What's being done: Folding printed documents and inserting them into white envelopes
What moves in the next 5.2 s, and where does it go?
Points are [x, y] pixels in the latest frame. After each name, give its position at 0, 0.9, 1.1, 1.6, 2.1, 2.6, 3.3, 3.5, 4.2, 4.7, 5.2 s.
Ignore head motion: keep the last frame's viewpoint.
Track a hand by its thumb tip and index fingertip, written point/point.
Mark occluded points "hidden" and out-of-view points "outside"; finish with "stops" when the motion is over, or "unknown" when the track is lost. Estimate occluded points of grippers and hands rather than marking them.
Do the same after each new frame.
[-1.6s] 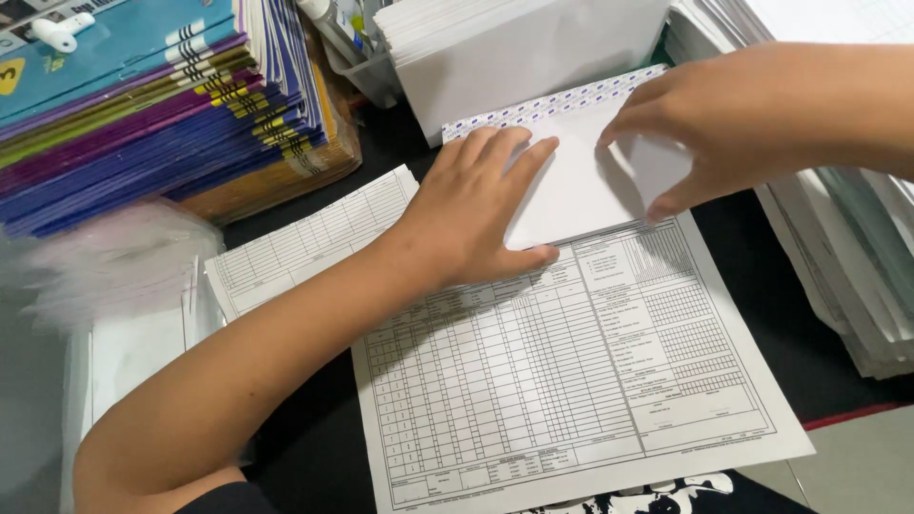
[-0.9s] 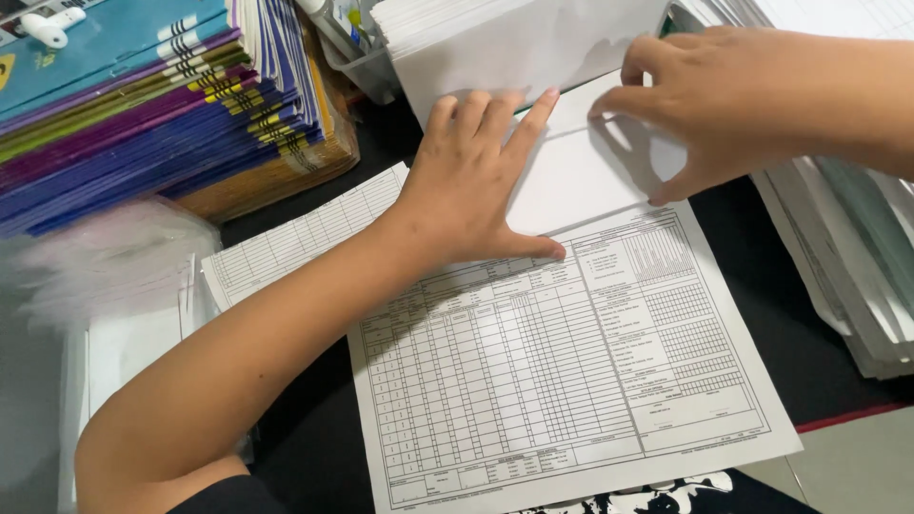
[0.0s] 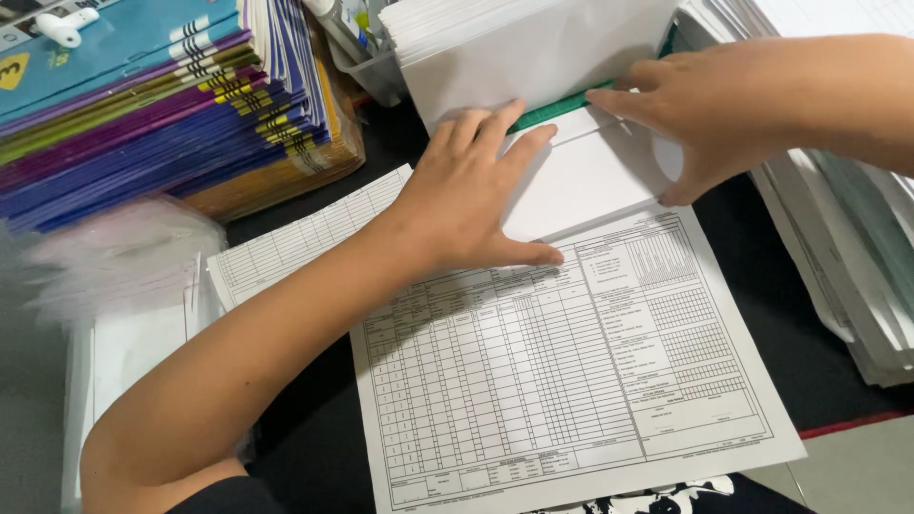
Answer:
white envelope with patterned inner flap: [568, 174] [568, 189] [569, 183] [588, 176] [575, 189] [584, 175] [582, 186] [579, 193] [586, 194] [579, 182] [575, 184]
left hand: [562, 266]/[548, 128] [488, 77]/[473, 42] [500, 87]/[479, 62] [581, 258]/[546, 224] [468, 148]/[494, 154] [520, 104]/[506, 112] [529, 113]/[545, 87] [528, 118]/[543, 112] [527, 193]/[546, 149] [554, 274]/[541, 144] [536, 269]/[543, 134]
right hand: [665, 210]/[595, 90] [641, 218]/[600, 191] [645, 220]/[598, 188] [692, 253]/[653, 233] [617, 219]/[605, 169] [600, 229]/[584, 126] [584, 245]/[560, 132] [585, 242]/[588, 147] [619, 190]/[584, 96] [651, 257]/[601, 148] [672, 220]/[579, 113]

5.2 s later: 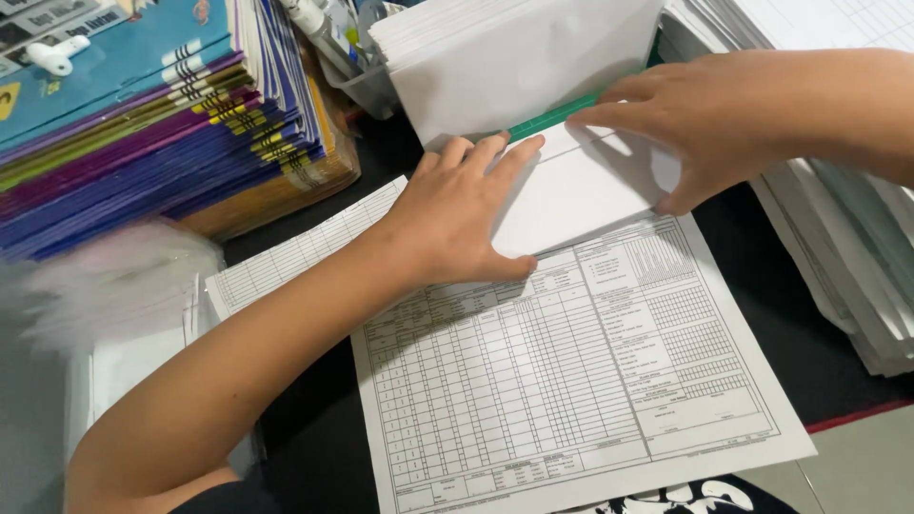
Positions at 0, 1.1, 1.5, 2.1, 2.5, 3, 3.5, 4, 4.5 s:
white envelope with patterned inner flap: [571, 186] [571, 191] [570, 133] [542, 94] [528, 93] [534, 78] [482, 105] stops
small stack of white envelopes with green backing: [568, 186] [571, 193] [573, 120] [538, 61] [520, 47] [521, 27] [499, 36] stops
stack of folded printed forms: [311, 253] [311, 253] [311, 253] [311, 253] [311, 253] [311, 253] [311, 253] [329, 273] [348, 283]
left hand: [535, 271]/[538, 138] [527, 258]/[540, 198] [494, 140]/[544, 109] [466, 117]/outside [481, 153]/[341, 77] [477, 136]/[395, 78] [364, 336]/[333, 214] [329, 341]/[311, 219] [335, 356]/[319, 230]
right hand: [668, 218]/[572, 115] [660, 233]/[579, 140] [659, 125]/[599, 86] unknown

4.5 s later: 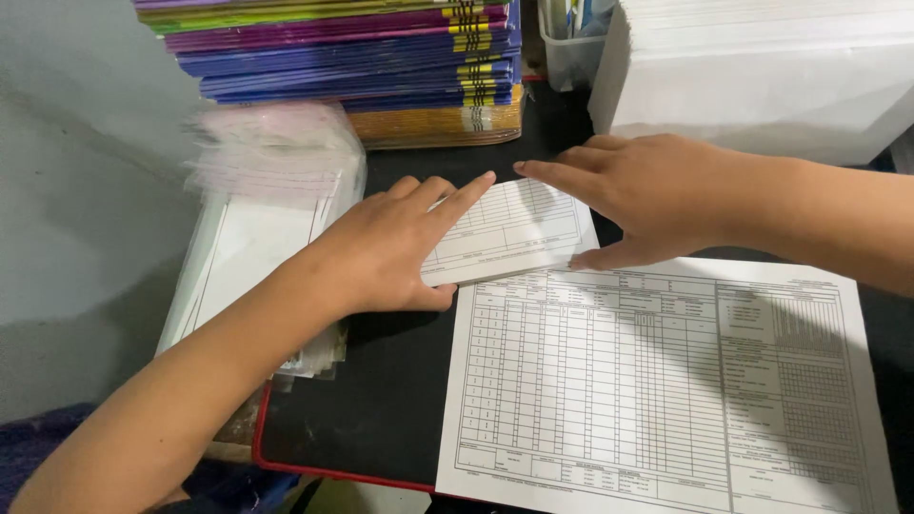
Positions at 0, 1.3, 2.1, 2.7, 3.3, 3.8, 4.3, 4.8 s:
stack of folded printed forms: [483, 236] [492, 240] [486, 186] [477, 186] [473, 206] [492, 187] [520, 180] [513, 185]
left hand: [452, 298]/[486, 174] [455, 311]/[480, 186] [402, 208]/[422, 166] [383, 192]/[391, 153] [355, 217]/[373, 195] [399, 206]/[387, 133] [432, 180]/[411, 141] [406, 165]/[412, 141]
right hand: [571, 272]/[521, 165] [556, 275]/[531, 182] [585, 195]/[580, 156] [591, 178]/[598, 156] [595, 173]/[591, 151] [607, 183]/[615, 155] [613, 184]/[609, 164] [624, 191]/[635, 168]

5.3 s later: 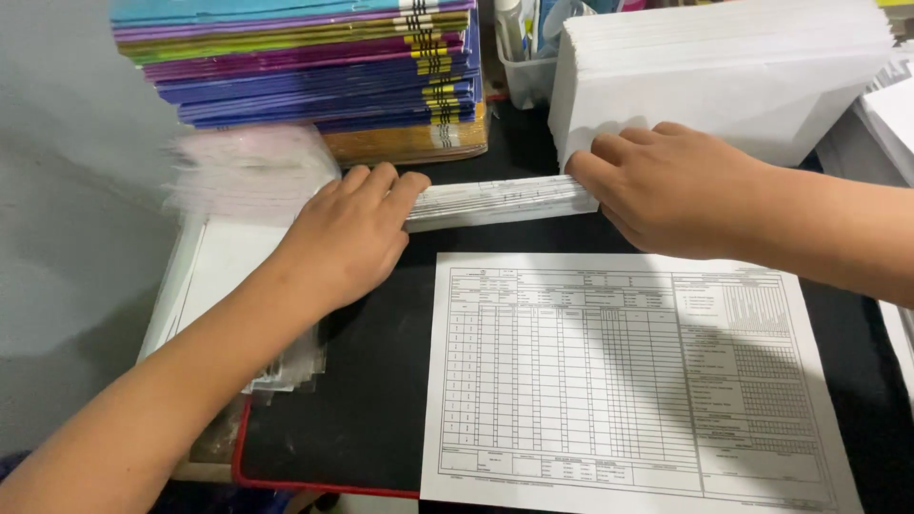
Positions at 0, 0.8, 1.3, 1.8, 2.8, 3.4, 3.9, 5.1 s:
stack of folded printed forms: [488, 201] [442, 153] [445, 179] [454, 191] [445, 199] [445, 199] [442, 195] [449, 191]
left hand: [393, 230]/[417, 187] [355, 150]/[366, 133] [359, 172]/[344, 162] [372, 179]/[363, 171] [401, 258]/[412, 145] [399, 259]/[412, 157] [398, 247]/[413, 155] [409, 236]/[414, 191]
right hand: [596, 199]/[596, 179] [527, 132]/[491, 98] [530, 146]/[480, 104] [530, 150]/[482, 125] [546, 237]/[473, 147] [541, 241]/[467, 145] [540, 246]/[493, 140] [548, 218]/[499, 166]

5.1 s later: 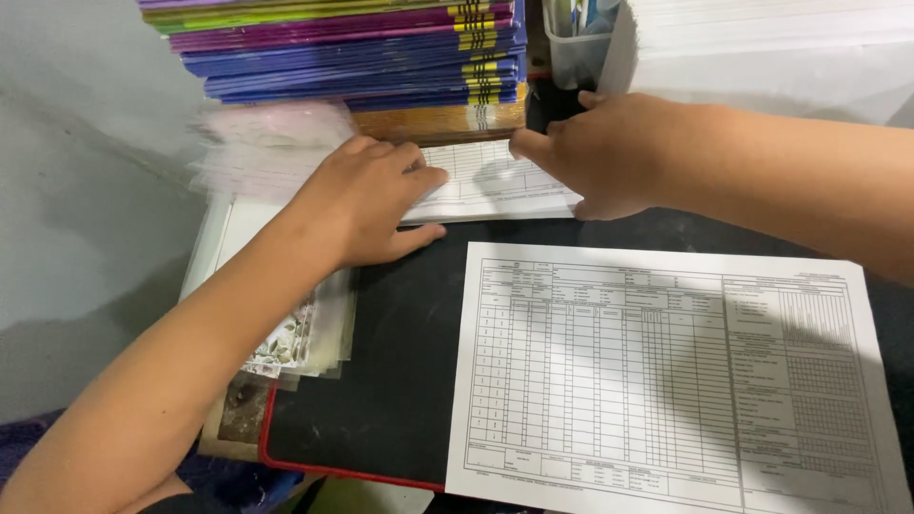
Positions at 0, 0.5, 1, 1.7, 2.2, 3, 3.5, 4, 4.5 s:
stack of folded printed forms: [478, 181] [484, 188] [424, 230] stops
printed form sheet: [667, 377] [667, 377] [667, 377] [671, 394] [663, 374] [720, 278] [621, 284] [587, 295] [588, 300]
left hand: [435, 228]/[442, 179] [441, 215]/[435, 191] [497, 321]/[484, 267] [493, 294]/[481, 271] [510, 311]/[507, 229] [538, 351]/[535, 334] [480, 289]/[480, 229] [493, 274]/[499, 231] [486, 274]/[504, 252]
right hand: [583, 214]/[533, 156] [587, 227]/[559, 202] [710, 339]/[690, 249] [706, 335]/[700, 254] [632, 265]/[615, 267] [836, 159]/[784, 129] [761, 189]/[725, 167] [703, 284]/[660, 257] [699, 273]/[660, 271]

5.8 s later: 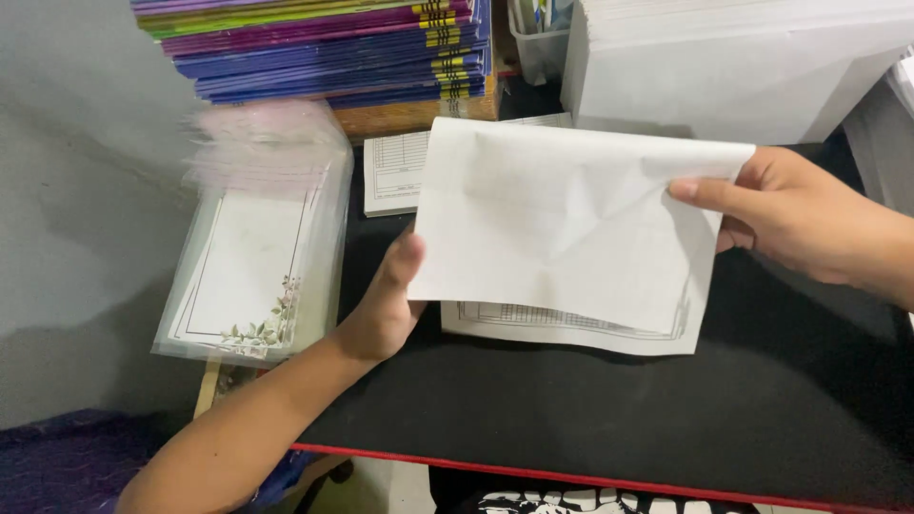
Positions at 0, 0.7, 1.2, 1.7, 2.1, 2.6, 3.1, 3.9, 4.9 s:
printed form sheet: [568, 228] [586, 171] [570, 134] [591, 139] [576, 143] [562, 121] [564, 121] [560, 121] [577, 120]
left hand: [425, 240]/[488, 217] [475, 245]/[490, 225] [455, 229]/[465, 228] [455, 236]/[436, 240] [463, 236]/[450, 255] [459, 233]/[438, 262] [461, 239]/[455, 250] [451, 239]/[390, 207] [446, 228]/[392, 210]
right hand: [678, 191]/[648, 189] [666, 222]/[649, 238] [664, 212]/[645, 249] [677, 188]/[664, 216] [680, 178]/[660, 198] [692, 165]/[681, 187] [699, 161]/[689, 186] [700, 160]/[694, 177] [758, 107]/[779, 17]

